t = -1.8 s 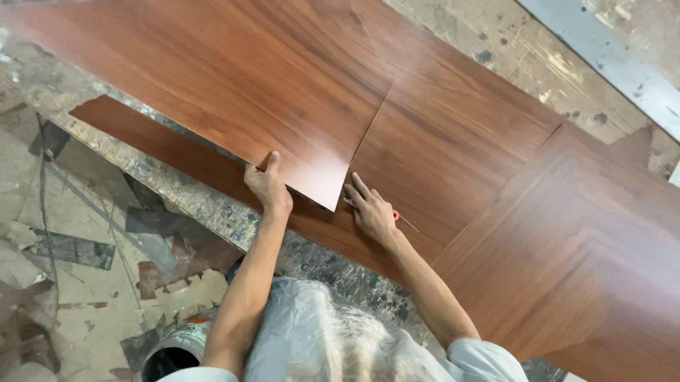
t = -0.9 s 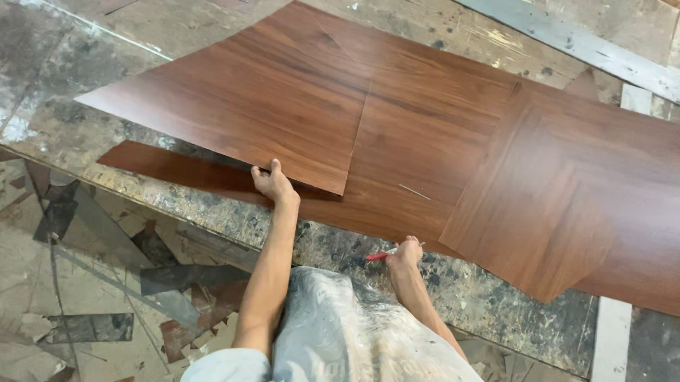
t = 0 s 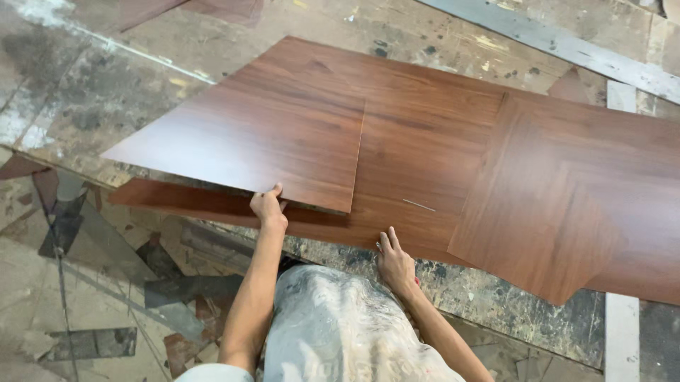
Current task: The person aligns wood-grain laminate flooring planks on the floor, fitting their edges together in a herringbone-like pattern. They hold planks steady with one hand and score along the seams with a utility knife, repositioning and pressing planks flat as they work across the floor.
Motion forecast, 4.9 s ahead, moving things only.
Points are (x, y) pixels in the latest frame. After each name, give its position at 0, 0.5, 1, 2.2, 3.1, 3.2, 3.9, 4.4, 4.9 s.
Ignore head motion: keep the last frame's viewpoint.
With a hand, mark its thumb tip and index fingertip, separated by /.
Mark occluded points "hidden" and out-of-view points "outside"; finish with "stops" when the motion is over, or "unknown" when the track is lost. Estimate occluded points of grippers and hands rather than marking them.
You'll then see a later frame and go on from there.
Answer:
pointed wood-grain laminate cutout: (268, 133) (264, 134) (270, 138) (278, 131) (253, 132) (254, 120) (290, 76) (306, 63) (250, 75)
large wood-grain laminate sheet with narrow tail: (441, 175) (443, 169) (438, 170) (449, 156) (459, 149) stops
red utility knife: (414, 278) hidden hidden (402, 187) (375, 98) (374, 100) (363, 105) (396, 113) (360, 104)
left hand: (279, 177)/(274, 178) (272, 167)/(271, 166) (266, 173)/(269, 173) (307, 178)/(302, 175) (303, 179)/(285, 177) (312, 172)/(294, 169) (358, 138)/(347, 134) (380, 120)/(370, 119) (316, 162)/(308, 156)
right hand: (376, 247)/(380, 229) (377, 258)/(376, 241) (381, 254)/(380, 242) (372, 153)/(374, 141) (362, 106)/(367, 102) (362, 107)/(367, 104) (359, 112)/(362, 109) stops

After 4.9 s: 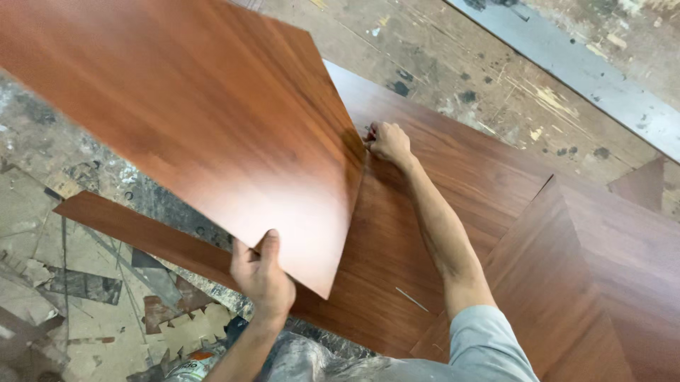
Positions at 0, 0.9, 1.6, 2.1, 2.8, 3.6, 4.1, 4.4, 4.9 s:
pointed wood-grain laminate cutout: (207, 117) (57, 90) outside hidden hidden hidden hidden hidden hidden
five-sided wood-grain laminate template: (542, 308) (542, 308) (542, 308) (542, 308) (440, 318) (377, 282) (387, 280) (400, 288) (463, 308)
large wood-grain laminate sheet with narrow tail: (478, 207) (478, 207) (478, 207) (469, 252) (425, 223) (481, 321) stops
red utility knife: (372, 134) (388, 312) (387, 309) (404, 336) outside outside outside outside outside
left hand: (272, 236)/(265, 226) (97, 227)/(95, 202) (215, 52)/(198, 35) (295, 233)/(302, 211) (297, 296)/(313, 256) (264, 220)/(259, 184) (288, 231)/(292, 208) (282, 224)/(281, 189) (190, 242)/(170, 224)
right hand: (365, 142)/(372, 137) (380, 282)/(393, 270) (388, 287)/(403, 281) (410, 328)/(415, 323) (385, 309)/(388, 300) outside outside outside outside

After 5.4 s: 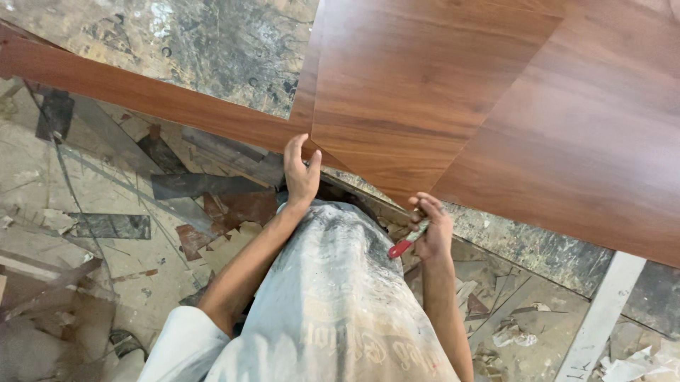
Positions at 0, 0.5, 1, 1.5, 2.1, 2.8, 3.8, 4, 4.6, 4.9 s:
red utility knife: (410, 238) (417, 209) (425, 179) (437, 223) (432, 219) (434, 218) (431, 210) (432, 212) (432, 215) (434, 218)
left hand: (319, 150)/(305, 132) (308, 104)/(290, 93) (305, 99)/(290, 79) (305, 108)/(299, 85) (305, 94)/(296, 80) (301, 88)/(298, 75) (303, 90)/(296, 81) (302, 92)/(296, 82) (308, 94)/(300, 79) (310, 98)/(304, 86)
right hand: (426, 201)/(423, 194) (418, 186)/(430, 181) (412, 172)/(421, 165) (409, 183)/(421, 168) (412, 172)/(426, 157) (412, 170)/(426, 155) (416, 168)/(430, 155) (416, 168)/(428, 157) (417, 171)/(428, 160) (420, 174)/(430, 164)

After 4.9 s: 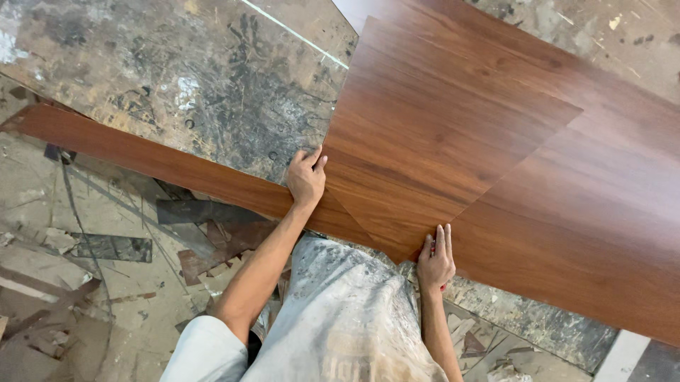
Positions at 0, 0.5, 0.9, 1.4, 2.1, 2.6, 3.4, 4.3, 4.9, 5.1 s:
five-sided wood-grain laminate template: (430, 133) (433, 133) (433, 133) (435, 130) (431, 135) (433, 130) (433, 134) (392, 160) (410, 141) (421, 141)
left hand: (326, 158)/(320, 146) (328, 162)/(323, 150) (329, 160)/(323, 148) (326, 159)/(323, 148) (317, 166)/(320, 155) (318, 168)/(322, 153) (321, 174)/(326, 159) (300, 156)/(302, 143) (313, 142)/(311, 129) (320, 141)/(317, 127)
right hand: (430, 236)/(440, 226) (432, 239)/(442, 229) (433, 238)/(443, 228) (433, 238)/(442, 227) (432, 237)/(440, 227) (433, 238)/(441, 228) (436, 241)/(443, 232) (424, 235)/(431, 226) (431, 222)/(436, 217) (434, 221)/(439, 215)

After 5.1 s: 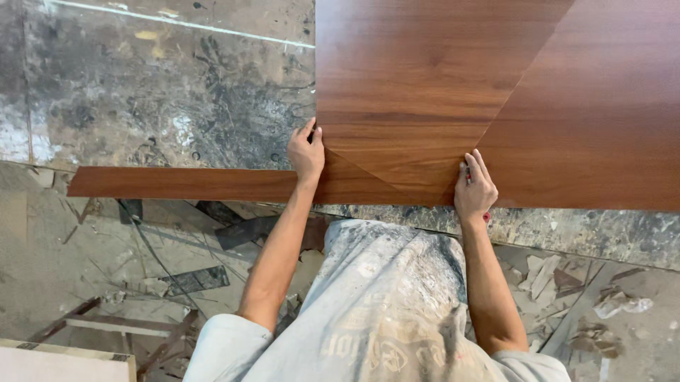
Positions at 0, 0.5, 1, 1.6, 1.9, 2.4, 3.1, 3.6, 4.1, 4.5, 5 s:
five-sided wood-grain laminate template: (420, 85) (424, 79) (430, 71) (430, 83) (431, 85) (428, 88) (411, 107) (398, 118) (394, 120) (394, 119) (426, 76)
red utility knife: (484, 215) (486, 214) (490, 215) (483, 181) (480, 179) (493, 216) stops
left hand: (320, 125)/(312, 113) (322, 126)/(316, 116) (325, 128)/(321, 119) (326, 134)/(324, 120) (325, 135)/(326, 122) (324, 135)/(324, 121) (319, 137)/(319, 121) (313, 138)/(314, 123) (310, 136)/(310, 121) (311, 135)/(312, 121) (324, 131)/(316, 117)

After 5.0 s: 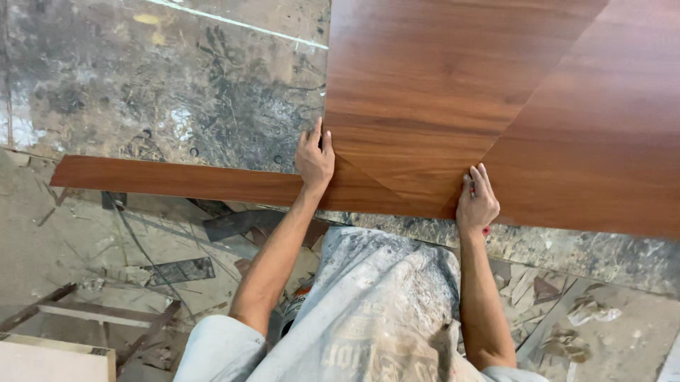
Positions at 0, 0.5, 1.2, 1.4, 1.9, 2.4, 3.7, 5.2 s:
five-sided wood-grain laminate template: (436, 85) (443, 74) (432, 90) (410, 122) (413, 97) (425, 90) (430, 89) (441, 63)
left hand: (328, 132)/(321, 118) (336, 137)/(331, 125) (330, 129)/(328, 115) (323, 130)/(323, 110) (320, 125)/(322, 110) (324, 124)/(325, 109) (326, 122)/(328, 110) (331, 121)/(334, 93)
right hand: (468, 177)/(474, 168) (474, 179)/(480, 171) (472, 173)/(478, 165) (468, 173)/(474, 165) (465, 170)/(472, 162) (467, 168)/(473, 161) (468, 167)/(474, 159) (472, 162)/(476, 155)

